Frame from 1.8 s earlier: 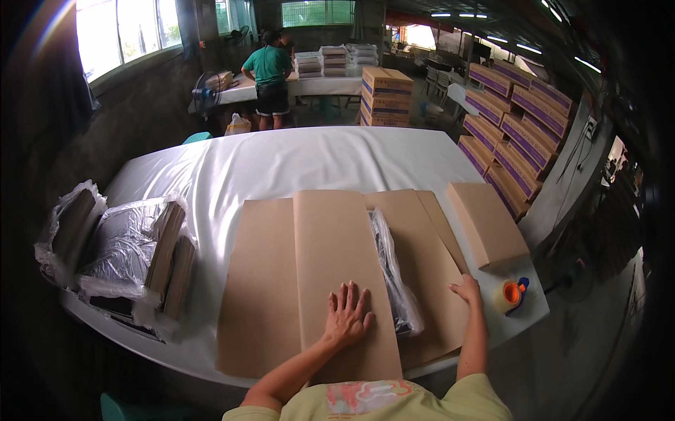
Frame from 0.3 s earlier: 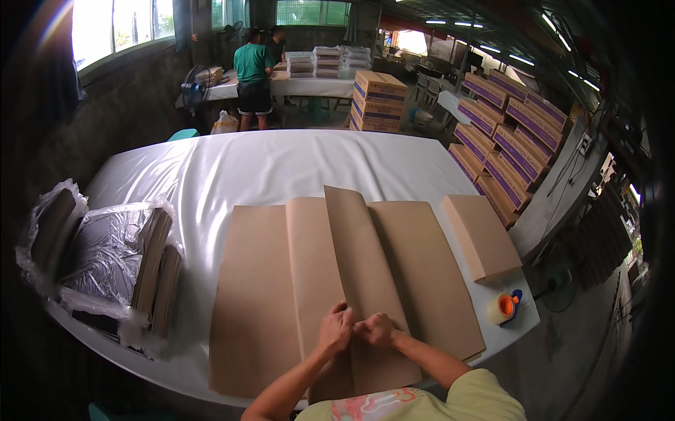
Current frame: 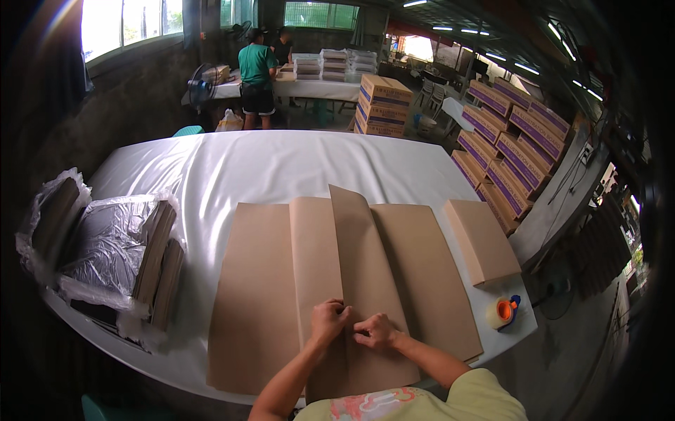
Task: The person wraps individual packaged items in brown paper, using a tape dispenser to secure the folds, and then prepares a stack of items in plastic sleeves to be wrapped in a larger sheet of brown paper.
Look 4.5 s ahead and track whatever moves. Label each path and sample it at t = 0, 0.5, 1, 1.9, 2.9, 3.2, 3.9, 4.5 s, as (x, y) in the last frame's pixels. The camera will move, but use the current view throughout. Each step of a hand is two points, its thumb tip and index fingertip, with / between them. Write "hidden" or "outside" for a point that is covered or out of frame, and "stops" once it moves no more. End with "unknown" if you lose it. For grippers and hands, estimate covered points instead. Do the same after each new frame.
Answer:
left hand: (350, 308)/(344, 307) (348, 307)/(343, 308) (352, 312)/(347, 311) (327, 310)/(310, 287) (350, 315)/(340, 295) (350, 316)/(343, 295) (340, 315)/(337, 288) (339, 298)/(341, 289)
right hand: (353, 336)/(359, 334) (365, 300)/(364, 310) (327, 293)/(336, 291) (331, 288)/(345, 289) (324, 296)/(337, 295) (327, 291)/(338, 292) (320, 301)/(320, 285) (343, 301)/(343, 286)

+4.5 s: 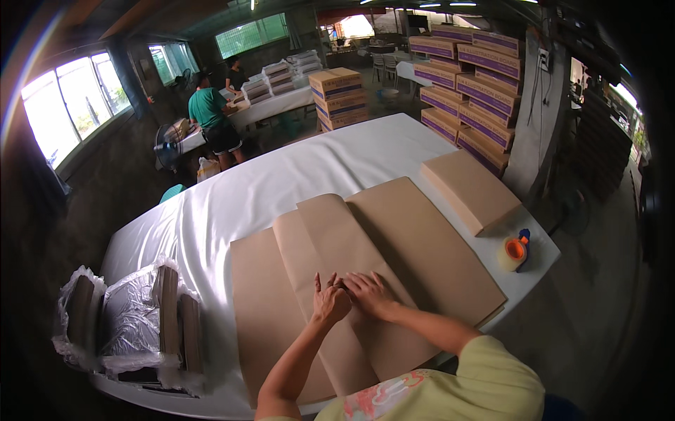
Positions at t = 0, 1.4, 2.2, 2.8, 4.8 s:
brown wrapping paper sheet: (346, 278) (350, 283) (339, 282) (336, 274) (332, 269)
blue and orange tape dispenser: (515, 252) (529, 244) (374, 193) (340, 215) (312, 268)
left hand: (344, 295)/(344, 287) (348, 295)/(350, 288) (357, 298)/(360, 284) (358, 310)/(361, 296) (332, 248)/(325, 230)
right hand: (350, 296)/(345, 283) (534, 246)/(529, 245) (378, 201)/(415, 190) (346, 232)/(372, 216) (319, 274)/(329, 266)

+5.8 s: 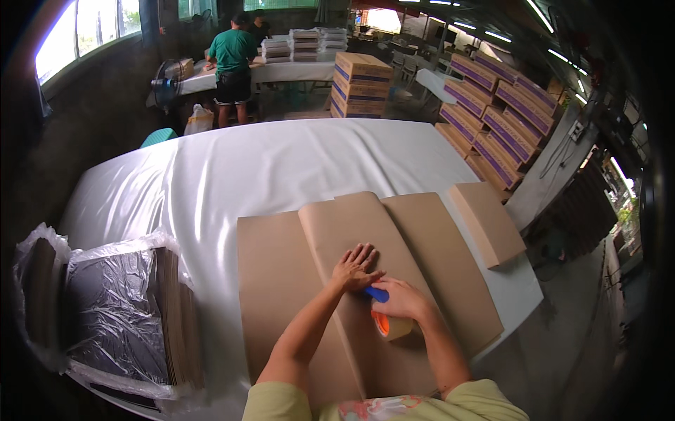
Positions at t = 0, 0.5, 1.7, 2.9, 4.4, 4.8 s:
brown wrapping paper sheet: (369, 279) (371, 289) (384, 289) (384, 307) (379, 291) (376, 293)
blue and orange tape dispenser: (388, 314) (422, 368) (463, 279) (468, 283) stops
left hand: (381, 274)/(373, 250) (384, 279)/(374, 246) (391, 359)/(404, 337) (343, 393)/(367, 356) (360, 370)/(374, 354) (355, 374)/(368, 356)
right hand: (376, 308)/(376, 283) (408, 360)/(410, 352) (474, 275)/(475, 269) (380, 414)/(388, 402) (405, 368)/(410, 356) (409, 359)/(413, 347)

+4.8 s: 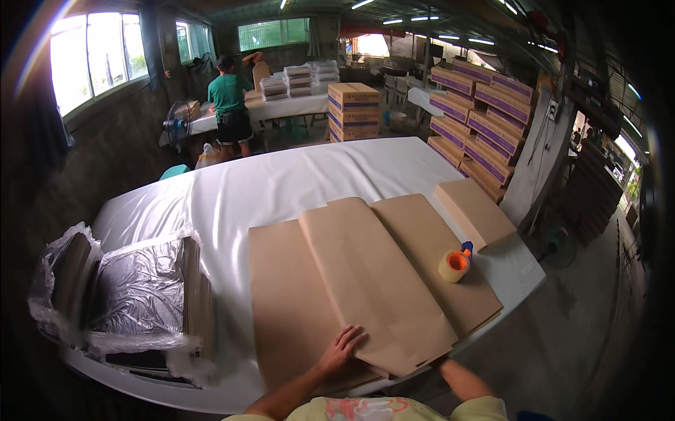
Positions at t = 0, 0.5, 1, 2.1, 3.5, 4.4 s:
left hand: (357, 356)/(366, 334) (355, 359)/(361, 334) (350, 357)/(352, 334) (358, 366)/(336, 339) (355, 341)/(359, 356) (358, 340)/(360, 347)
right hand: (412, 346)/(415, 334) (413, 352)/(414, 342) (463, 332)/(474, 320) (428, 322)/(421, 299) (435, 302)/(445, 295) (419, 347)/(438, 318)

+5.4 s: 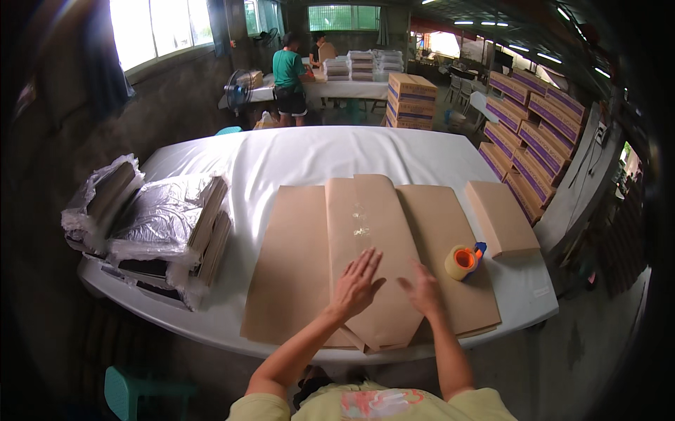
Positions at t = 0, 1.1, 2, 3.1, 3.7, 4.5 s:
brown wrapping paper sheet: (371, 255) (381, 247) (379, 250) (377, 250) (374, 250) (368, 238)
left hand: (385, 282)/(381, 257) (377, 318)/(381, 287) (375, 321)/(387, 290) (344, 320)/(362, 294) (361, 298)/(362, 295) (358, 283)/(346, 272)
right hand: (406, 284)/(411, 269) (398, 315)/(386, 288) (426, 319)/(410, 292) (408, 309)/(400, 306) (396, 303)/(393, 302) (389, 293)/(396, 264)

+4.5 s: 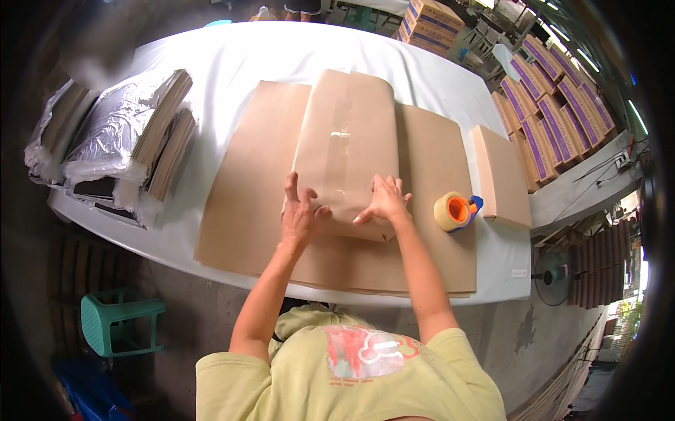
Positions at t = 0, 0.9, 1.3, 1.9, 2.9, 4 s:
left hand: (326, 207)/(313, 192) (316, 255)/(319, 227) (307, 227)/(321, 190) (283, 218)/(290, 184) (292, 239)/(281, 185) (302, 230)/(293, 182)
right hand: (360, 224)/(375, 191) (363, 239)/(369, 198) (359, 232)/(350, 201) (387, 228)/(382, 201) (398, 246)/(404, 214) (379, 239)/(400, 207)

